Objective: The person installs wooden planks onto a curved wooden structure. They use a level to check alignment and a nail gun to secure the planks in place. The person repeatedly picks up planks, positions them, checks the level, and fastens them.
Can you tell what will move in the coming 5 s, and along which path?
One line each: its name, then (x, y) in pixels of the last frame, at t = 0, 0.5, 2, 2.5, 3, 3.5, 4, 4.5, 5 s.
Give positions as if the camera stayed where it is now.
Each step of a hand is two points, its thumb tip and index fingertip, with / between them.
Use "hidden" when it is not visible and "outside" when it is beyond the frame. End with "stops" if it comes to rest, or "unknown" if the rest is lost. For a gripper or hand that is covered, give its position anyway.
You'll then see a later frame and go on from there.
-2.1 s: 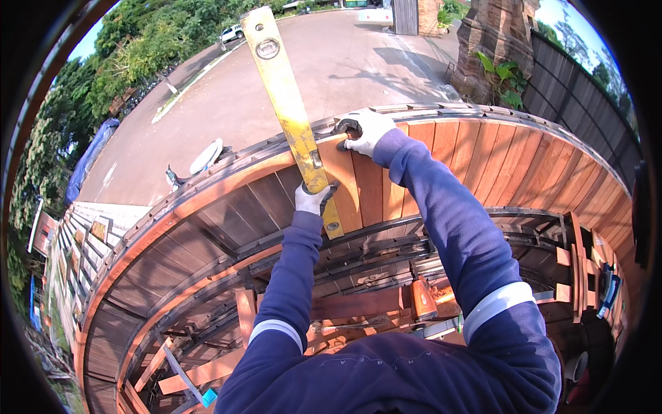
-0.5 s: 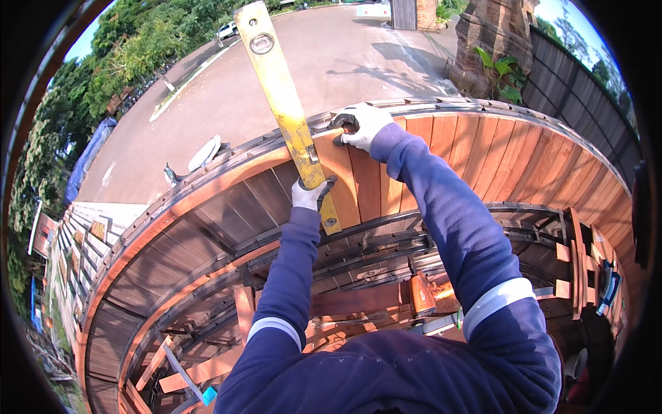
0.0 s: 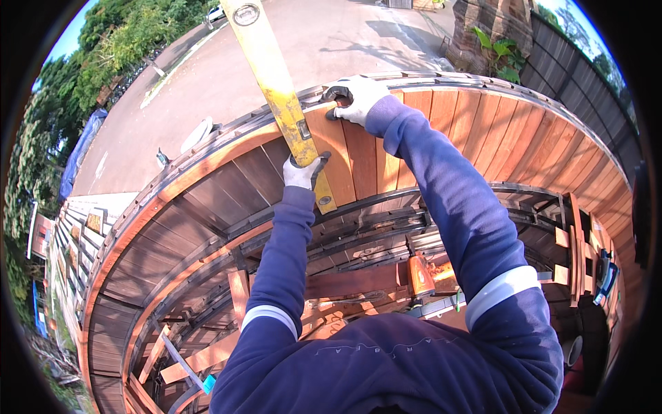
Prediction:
orange pneumatic nail gun: (427, 273) (427, 273) (427, 273) (427, 273) (427, 273) (428, 267) (418, 216) (361, 157) (356, 159)
right hand: (331, 115)/(332, 97) (333, 116)/(334, 97) (373, 97)/(373, 79) (371, 105)/(369, 84) (444, 286)/(439, 249) (441, 277)/(430, 253) (418, 233)/(417, 199) (364, 179)/(368, 143) (358, 181)/(366, 146)

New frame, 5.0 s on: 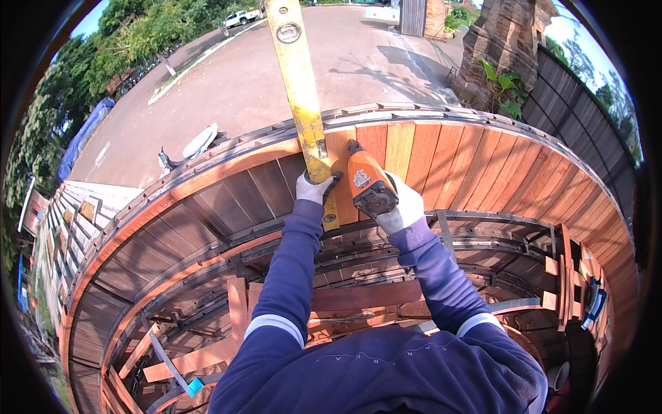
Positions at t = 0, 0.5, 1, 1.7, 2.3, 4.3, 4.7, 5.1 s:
orange pneumatic nail gun: (369, 182) (351, 184) (422, 252) (462, 296) (446, 301) (443, 303) stops
left hand: (332, 178)/(324, 170) (327, 174)/(319, 166) (334, 175)/(325, 169) (338, 172)/(324, 164) (333, 206)/(329, 200) (322, 192)/(294, 173) (325, 215)/(323, 203) (331, 214)/(327, 204)
right hand: (367, 202)/(378, 171) (354, 204)/(360, 170) (425, 267)/(430, 235) (460, 305)/(468, 289) (448, 310)/(455, 291) (446, 315)/(455, 296) stops

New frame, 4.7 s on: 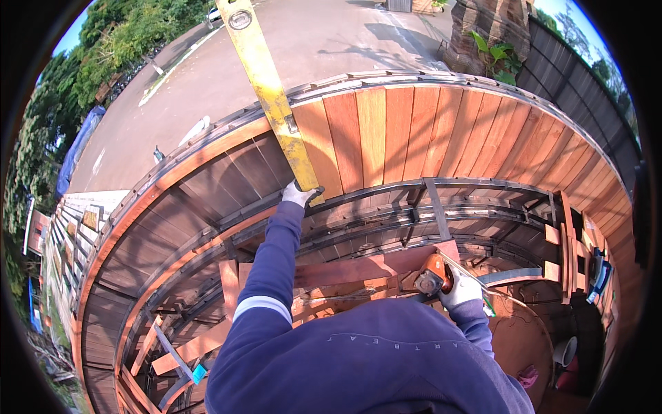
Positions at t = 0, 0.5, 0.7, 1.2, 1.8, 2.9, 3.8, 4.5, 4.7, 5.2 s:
orange pneumatic nail gun: (435, 275) (435, 275) (434, 273) (435, 273) (432, 274) (352, 221) stops
right hand: (441, 287)/(449, 266) (440, 287)/(450, 264) (441, 287)/(450, 265) (443, 287)/(450, 266) (439, 289)/(446, 267) (361, 230)/(360, 208) (362, 233)/(361, 213) stops

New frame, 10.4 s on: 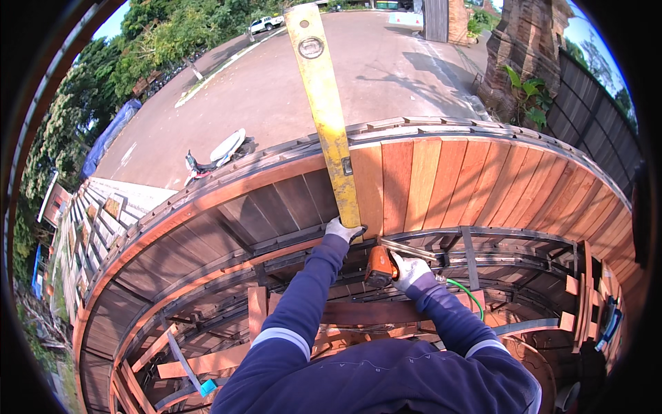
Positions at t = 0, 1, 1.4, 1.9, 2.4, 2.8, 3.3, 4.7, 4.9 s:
orange pneumatic nail gun: (384, 264) (384, 264) (395, 252) (407, 255) (404, 260) (402, 259) (412, 257) (423, 254) (445, 244)
right hand: (391, 274)/(394, 252) (391, 275)/(393, 254) (399, 268)/(404, 245) (413, 253)/(409, 252) (411, 254)/(405, 255) (407, 253)/(401, 257) (416, 251)/(413, 252) (425, 252)/(422, 256) (446, 252)/(440, 250)

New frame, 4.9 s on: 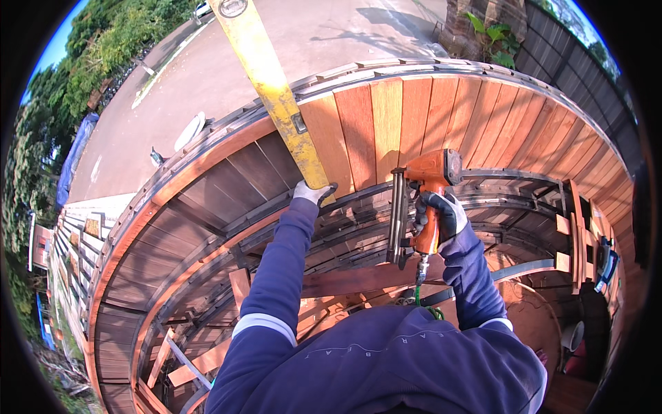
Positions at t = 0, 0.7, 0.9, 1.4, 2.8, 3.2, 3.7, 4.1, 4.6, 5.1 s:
yellow spirit level: (280, 100) (291, 96) (304, 94) (301, 92) (313, 93) (314, 92) (310, 93) (309, 85) (331, 182) (320, 323)
orange pneumatic nail gun: (424, 191) (358, 228) (365, 231) (466, 261) (368, 220) (367, 220) (373, 221) (391, 227) (414, 259) (405, 260)
left hand: (332, 185)/(326, 178) (332, 183)/(326, 178) (340, 183)/(330, 177) (340, 181)/(330, 179) (343, 185)/(333, 178) (338, 178)/(333, 174) (336, 177)/(332, 172) (336, 179)/(329, 172) (351, 271)/(331, 247) (394, 364)/(358, 361)
right hand: (426, 200)/(420, 199) (376, 239)/(370, 216) (382, 243)/(380, 222) (482, 276)/(478, 237) (382, 225)/(374, 206) (381, 229)/(373, 208) (387, 225)/(379, 205) (407, 237)/(399, 209) (430, 267)/(417, 237) (422, 268)/(402, 237)

